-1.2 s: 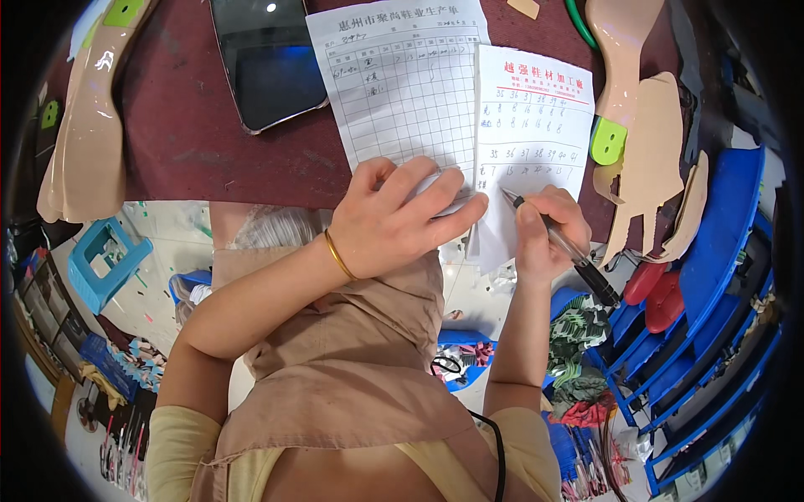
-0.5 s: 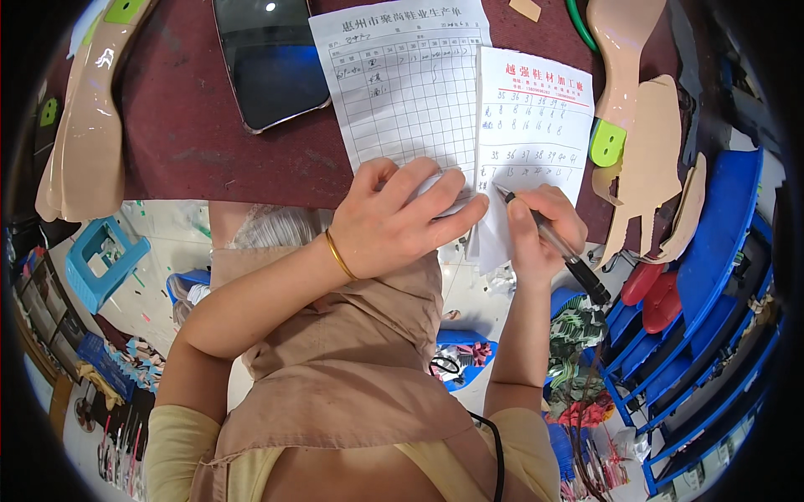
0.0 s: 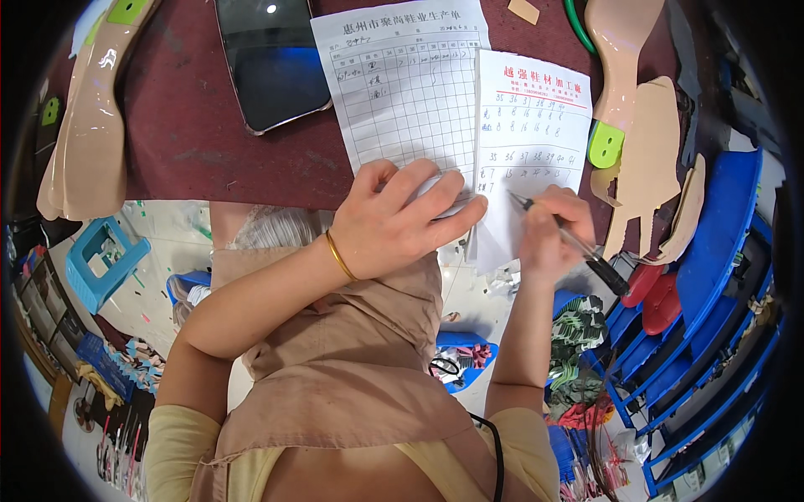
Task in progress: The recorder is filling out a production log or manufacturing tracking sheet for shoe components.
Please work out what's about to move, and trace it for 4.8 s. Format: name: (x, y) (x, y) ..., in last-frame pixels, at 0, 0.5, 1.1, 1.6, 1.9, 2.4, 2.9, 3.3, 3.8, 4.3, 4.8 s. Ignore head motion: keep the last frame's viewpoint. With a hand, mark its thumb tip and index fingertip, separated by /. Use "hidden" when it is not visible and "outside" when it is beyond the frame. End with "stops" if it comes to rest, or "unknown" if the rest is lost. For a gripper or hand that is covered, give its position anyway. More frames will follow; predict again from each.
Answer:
black and clear pen: (572, 241) (579, 237) (569, 240) (572, 241) (578, 236) (579, 237) (611, 246) (591, 239) (587, 237) (588, 237) (597, 237)
right hand: (533, 206)/(541, 203) (545, 203)/(552, 198) (525, 200)/(533, 197) (532, 200)/(537, 198) (541, 197)/(548, 196) (542, 196)/(548, 197) (586, 208)/(589, 206) (555, 200)/(561, 199) (551, 199)/(557, 197) (552, 198)/(555, 199) (563, 200)/(567, 199)

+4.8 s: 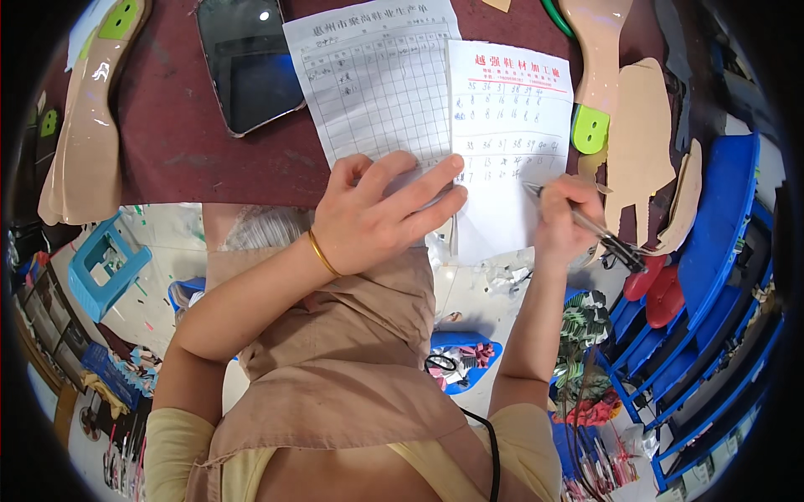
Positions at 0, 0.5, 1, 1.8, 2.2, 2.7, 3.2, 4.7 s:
black and clear pen: (587, 225) (594, 222) (584, 226) (583, 225) (598, 222) (594, 223) (593, 220) (618, 218)
right hand: (549, 188)/(554, 187) (565, 190)/(570, 187) (548, 189)/(552, 187) (549, 185)/(553, 184) (570, 185)/(573, 182) (562, 189)/(564, 188) (560, 184)/(562, 185) (621, 189)/(618, 188)

